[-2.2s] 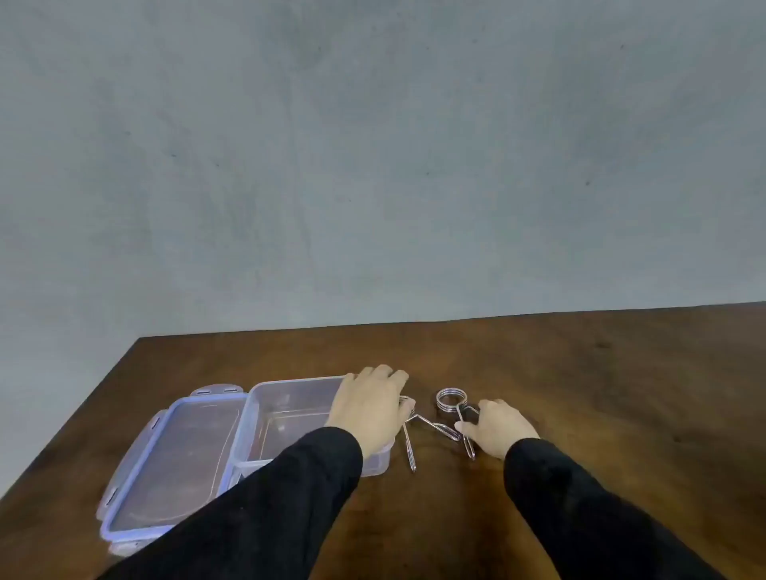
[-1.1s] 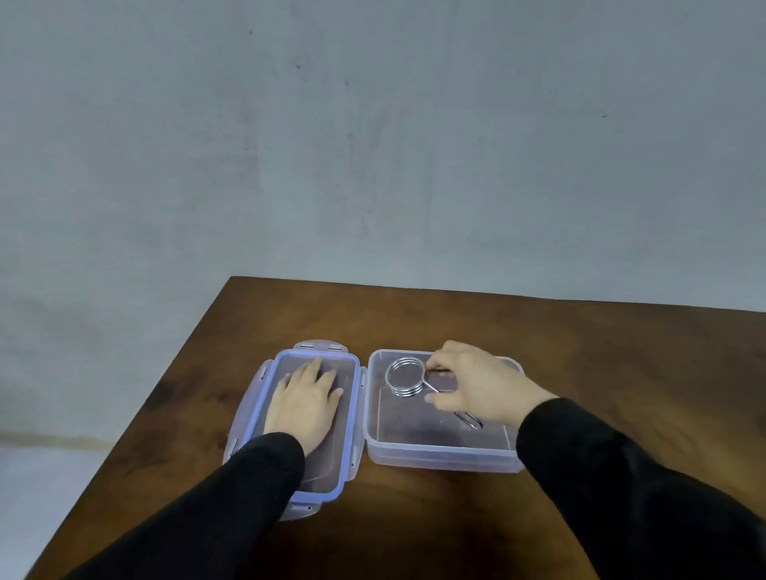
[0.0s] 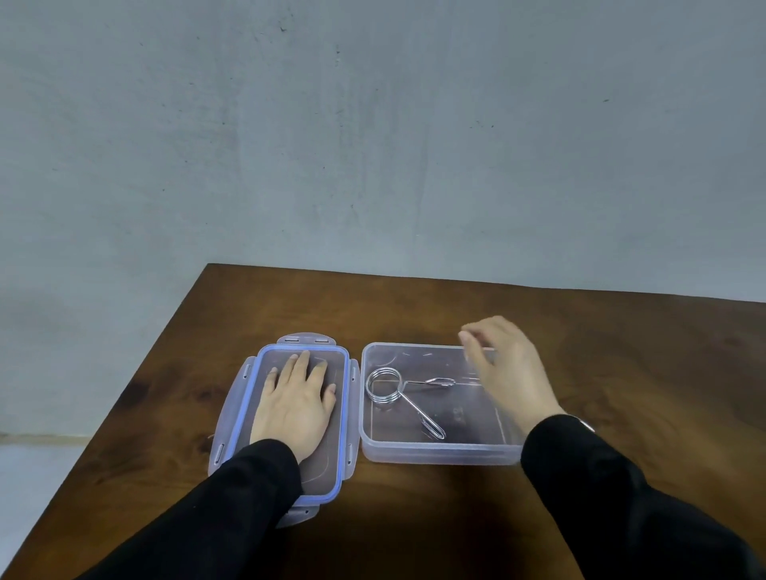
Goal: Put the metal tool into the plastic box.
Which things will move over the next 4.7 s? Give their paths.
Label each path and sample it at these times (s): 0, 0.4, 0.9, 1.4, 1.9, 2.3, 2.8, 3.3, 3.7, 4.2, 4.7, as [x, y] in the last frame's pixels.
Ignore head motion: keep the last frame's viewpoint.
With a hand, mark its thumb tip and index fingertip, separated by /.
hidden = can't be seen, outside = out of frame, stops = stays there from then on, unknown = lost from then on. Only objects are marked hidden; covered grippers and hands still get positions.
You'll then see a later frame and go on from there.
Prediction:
metal spring clip: [537, 405] [537, 405] [542, 406] [468, 340] [404, 386] [404, 387] [407, 385] [408, 386] [412, 387] [415, 389] [409, 390]
right hand: [468, 334]/[463, 335] [531, 401]/[545, 395] [528, 415]/[541, 403] [455, 351]/[457, 330] [393, 387]/[399, 368] [391, 393]/[399, 370] [390, 397]/[401, 370] [387, 390]/[403, 362] [401, 385]/[415, 355] [409, 413]/[414, 372] [401, 394]/[407, 375]

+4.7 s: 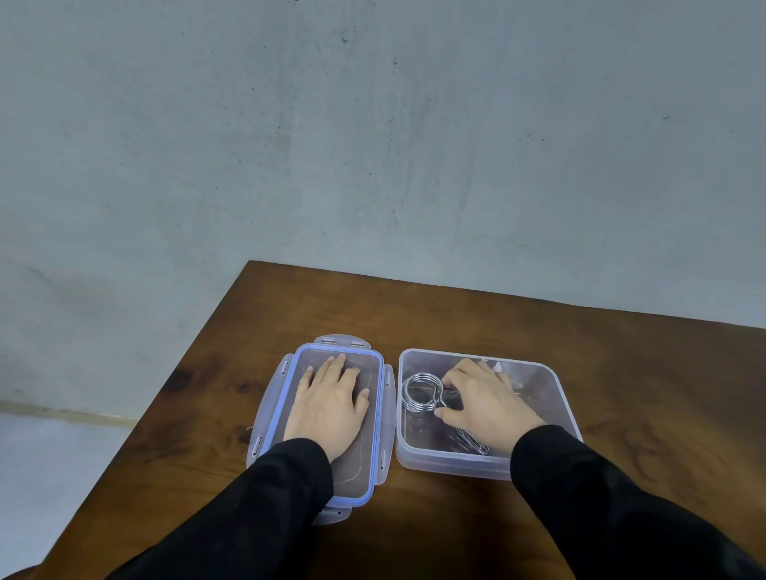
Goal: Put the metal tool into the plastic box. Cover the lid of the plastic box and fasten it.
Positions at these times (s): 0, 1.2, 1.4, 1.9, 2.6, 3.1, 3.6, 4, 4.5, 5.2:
clear plastic lid with blue rim: [326, 423] [326, 423] [326, 423] [326, 423] [313, 416] [302, 345] [491, 304] [501, 396] [490, 405] [488, 404]
left hand: [364, 384]/[357, 365] [365, 384]/[357, 365] [365, 383]/[358, 364] [342, 474]/[331, 469] [295, 501]/[314, 476] [209, 329]/[217, 327] [362, 262]/[368, 267] [405, 354]/[405, 367] [396, 369]/[400, 379] [396, 369]/[400, 381]
right hand: [435, 403]/[442, 384] [418, 402]/[430, 375] [427, 382]/[441, 363] [356, 465]/[348, 466] [322, 504]/[316, 464] [343, 320]/[370, 251] [630, 322]/[606, 351] [598, 379]/[583, 400] [577, 383]/[571, 405] [572, 386]/[568, 406]

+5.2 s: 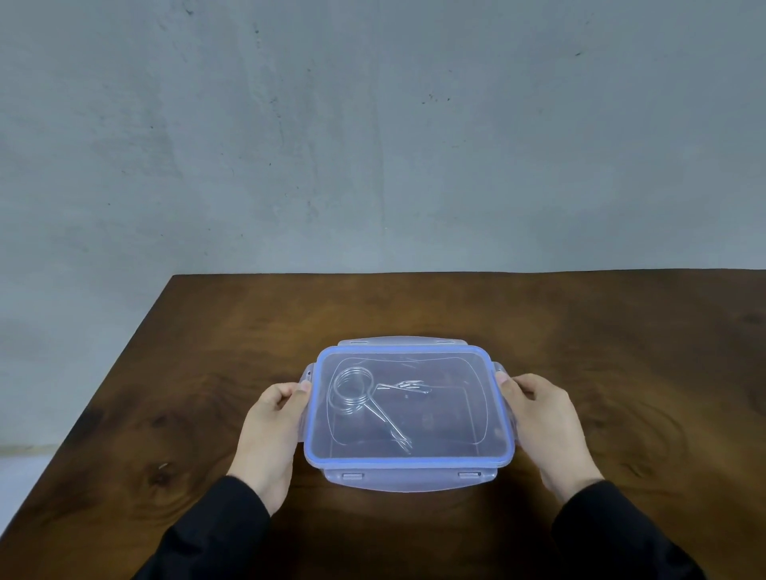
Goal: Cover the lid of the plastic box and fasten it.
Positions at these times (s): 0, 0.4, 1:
left hand: [307, 382]/[315, 393] [315, 386]/[314, 364] [350, 410]/[341, 370]
right hand: [500, 372]/[498, 394] [488, 392]/[490, 377] [468, 360]/[484, 320]

